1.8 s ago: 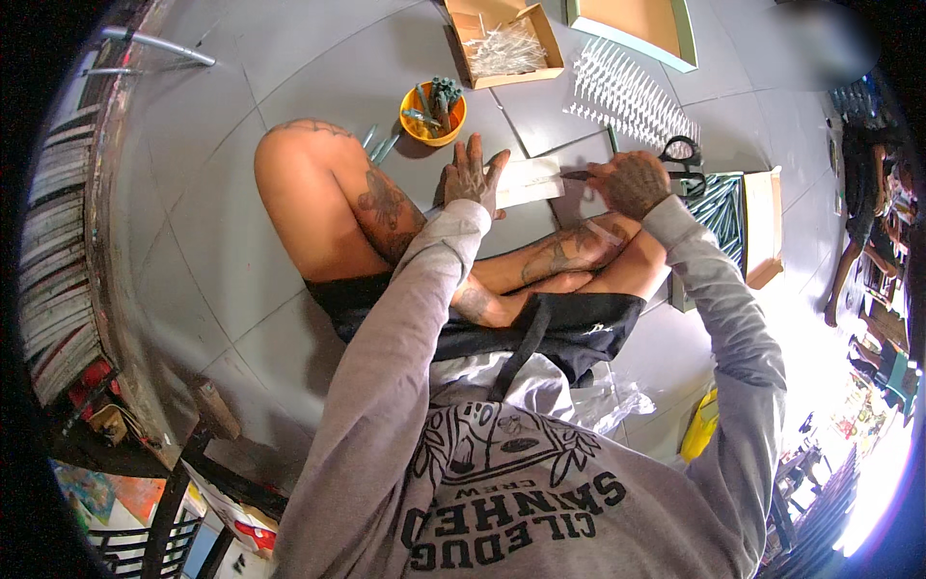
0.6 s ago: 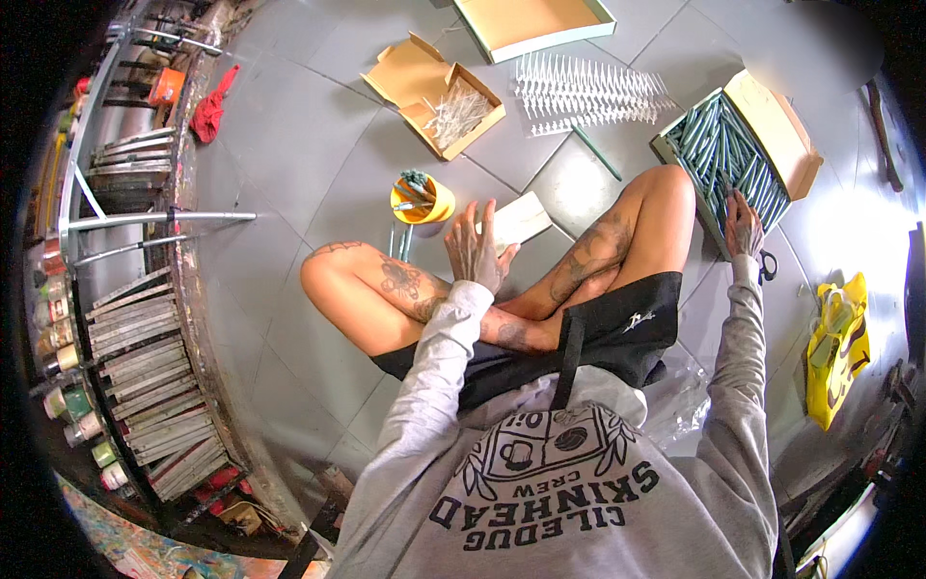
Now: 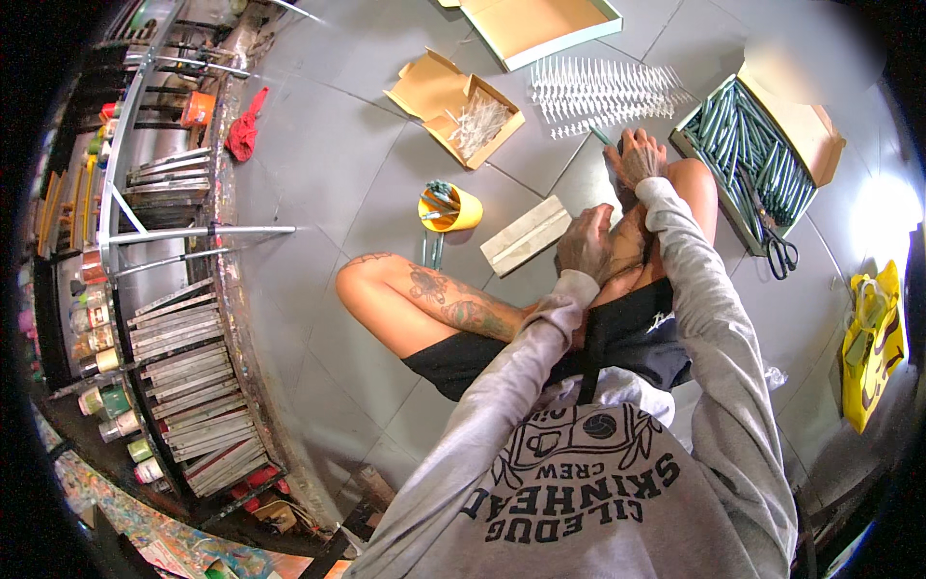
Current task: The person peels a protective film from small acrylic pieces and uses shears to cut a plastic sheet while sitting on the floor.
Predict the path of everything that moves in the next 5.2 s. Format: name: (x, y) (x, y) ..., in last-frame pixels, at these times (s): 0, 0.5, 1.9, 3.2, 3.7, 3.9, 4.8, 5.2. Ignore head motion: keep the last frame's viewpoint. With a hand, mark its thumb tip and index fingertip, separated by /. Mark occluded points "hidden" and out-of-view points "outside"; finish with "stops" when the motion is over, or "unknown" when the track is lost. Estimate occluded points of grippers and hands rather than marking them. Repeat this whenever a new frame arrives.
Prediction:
large black shears: (771, 239) (783, 243) (528, 273) (552, 283) (531, 249) (546, 272) (519, 265) (519, 260)
white rectangular block: (525, 236) (525, 236) (512, 256) (522, 252) stops
left hand: (619, 229)/(609, 218) (522, 278)/(507, 258) (519, 210)/(520, 191) (521, 216)/(524, 194) (522, 207)/(529, 189) (524, 212)/(530, 194) (527, 215)/(533, 193) (529, 207)/(536, 191)
right hand: (607, 147)/(623, 135) (769, 205)/(779, 203) (555, 267)/(540, 242) (559, 274)/(545, 256) (535, 236)/(533, 227) (554, 254)/(541, 247) (534, 240)/(523, 230) (540, 237)/(528, 226)

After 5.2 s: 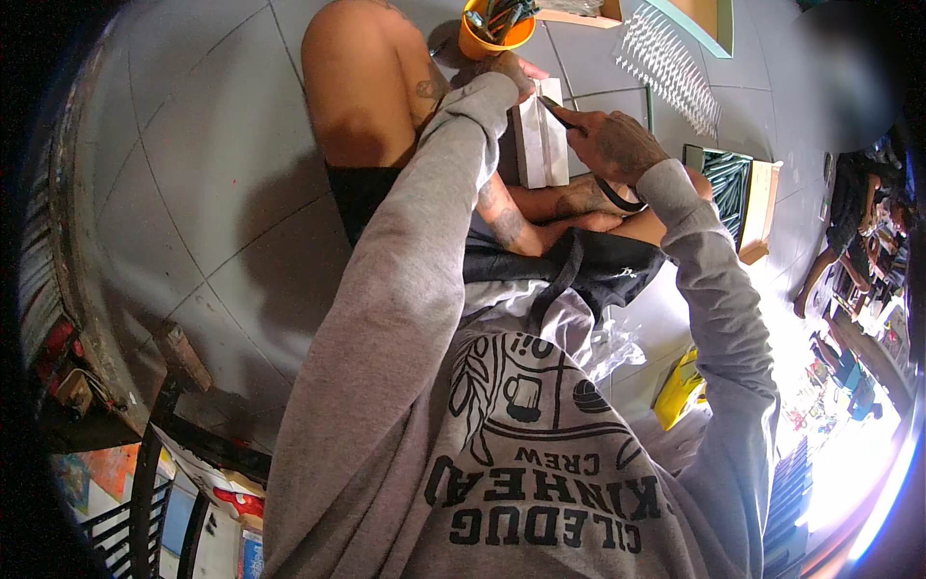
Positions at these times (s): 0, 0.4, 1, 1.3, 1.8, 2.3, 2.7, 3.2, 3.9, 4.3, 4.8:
large black shears: (590, 152) (588, 149) (589, 163) (572, 170) (590, 169) (614, 172) (593, 165) (587, 157) (594, 181) (590, 153) (592, 188)
right hand: (575, 134)/(557, 111) (577, 136)/(557, 105) (582, 161)/(589, 139) (558, 164)/(575, 147) (572, 150)/(572, 141) (587, 160)/(583, 132) (574, 143)/(556, 100) (567, 138)/(544, 100) (572, 164)/(551, 133) (572, 131)/(547, 101) (572, 167)/(550, 136)

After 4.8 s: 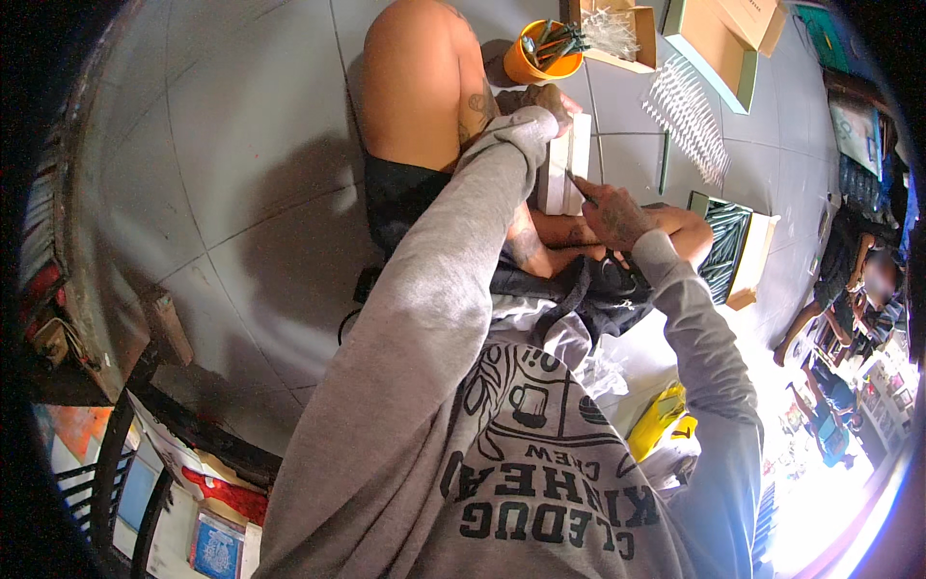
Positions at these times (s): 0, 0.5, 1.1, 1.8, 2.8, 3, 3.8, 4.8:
large black shears: (605, 220) (614, 184) (603, 219) (611, 195) (597, 221) (603, 236) (566, 147) (570, 225)
white rectangular block: (566, 165) (563, 163) (563, 159) (563, 164) (561, 163) (565, 161) (543, 155) (548, 150)
left hand: (560, 119)/(574, 112) (554, 118)/(573, 111) (561, 114)/(581, 111) (556, 120)/(573, 113) (557, 119)/(571, 113) (563, 113)/(576, 112) (542, 163)/(535, 160) (547, 143)/(536, 100)
right hand: (589, 198)/(572, 166) (598, 164)/(580, 132) (596, 206)/(580, 171) (592, 170)/(576, 136) (585, 200)/(571, 161) (589, 219)/(583, 182) (550, 127)/(564, 108) (575, 199)/(578, 169)

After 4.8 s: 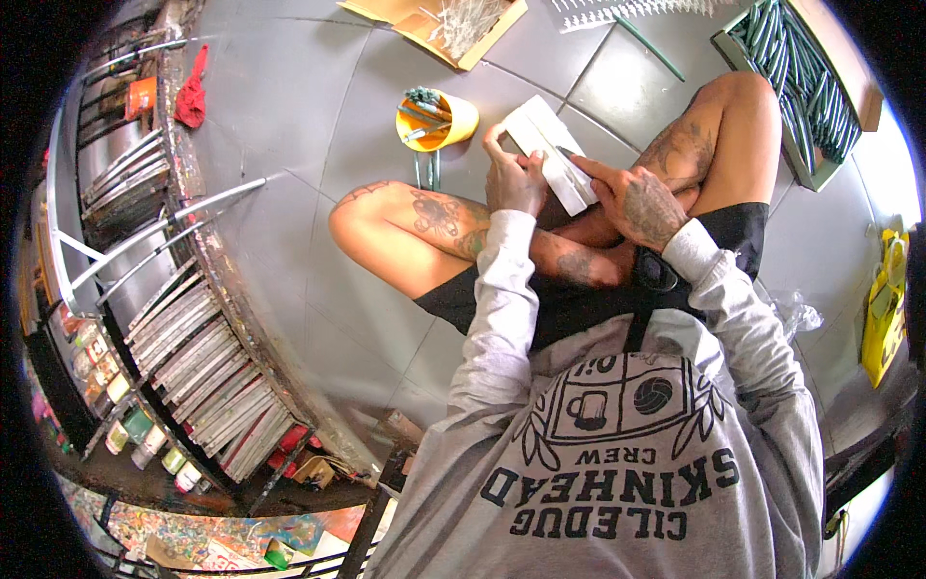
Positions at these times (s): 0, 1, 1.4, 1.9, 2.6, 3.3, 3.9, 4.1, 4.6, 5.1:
large black shears: (616, 210) (571, 250) (558, 235) (561, 231) (525, 217) (579, 264) (591, 264) (600, 211) (617, 126) (649, 104)
left hand: (542, 153)/(500, 130) (546, 138)/(512, 105) (554, 140)/(513, 106) (551, 141)/(515, 108) (550, 137)/(514, 106) (551, 138)/(511, 106) (547, 145)/(516, 112) (548, 153)/(520, 122) (581, 181)/(573, 175) (557, 223)/(549, 223)
right hand: (599, 183)/(579, 153) (613, 201)/(590, 179) (602, 176)/(577, 150) (602, 179)/(574, 162) (580, 157)/(558, 137) (611, 199)/(590, 171) (618, 208)/(595, 179) (628, 169)/(627, 123) (601, 100)/(606, 62) (519, 133)/(545, 80)

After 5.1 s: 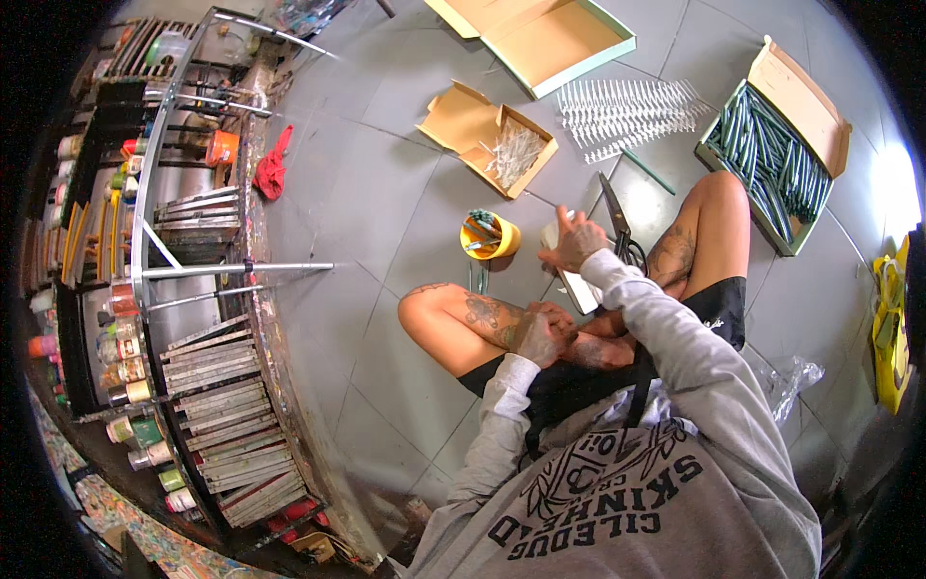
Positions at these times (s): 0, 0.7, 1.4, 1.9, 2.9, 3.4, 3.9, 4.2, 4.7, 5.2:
white rectangular block: (573, 269) (614, 188) (573, 226) (560, 264) stops
dark green pen barrel: (650, 172) (650, 172) (650, 172) (637, 167) (601, 261) (598, 262) (581, 246) stops
left hand: (576, 326)/(569, 327) (574, 301)/(564, 287) (588, 235)/(560, 214) (569, 264)/(557, 234) (576, 288)/(577, 287) (571, 291)/(573, 290) (552, 271)/(560, 285) (550, 268)/(553, 279) (562, 271)/(556, 269) (561, 272)/(555, 272)
right hand: (546, 252)/(566, 208) (646, 183)/(654, 172) (622, 229)/(585, 253) (642, 168)/(648, 160) (614, 243)/(611, 244) (612, 240)/(607, 241) (612, 225)/(606, 217) (601, 211)/(600, 212) (598, 227)/(602, 229) (599, 236)/(601, 229)

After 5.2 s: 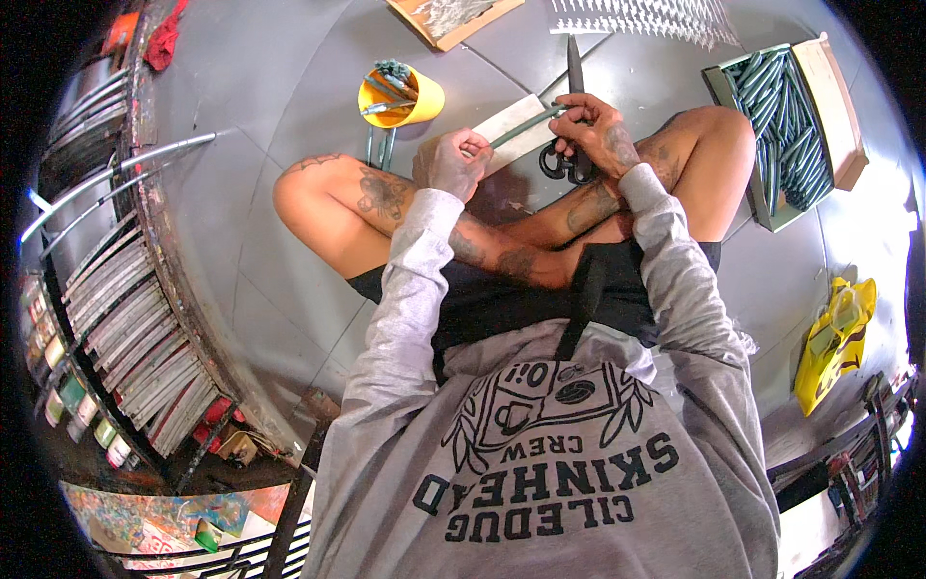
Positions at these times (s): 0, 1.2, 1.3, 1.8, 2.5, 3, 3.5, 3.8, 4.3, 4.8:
small clear acrylic piece: hidden hidden hidden hidden hidden hidden outside (459, 3) outside (466, 215)
left hand: (494, 150)/(486, 148) (488, 149)/(477, 151) (502, 154)/(485, 157) (630, 225)/(622, 210) (573, 242)/(572, 217) (568, 246)/(570, 222) (569, 242)/(572, 219) (568, 244)/(571, 219) (549, 224)/(544, 197) (432, 249)/(451, 238)
right hand: (555, 119)/(558, 110) (560, 94)/(568, 98) (571, 92)/(578, 97) (671, 97)/(678, 90) (544, 22)/(548, 18) (474, 4)/(475, 5) (471, 0)/outside (465, 21)/(465, 12) outside (482, 203)/(473, 193)

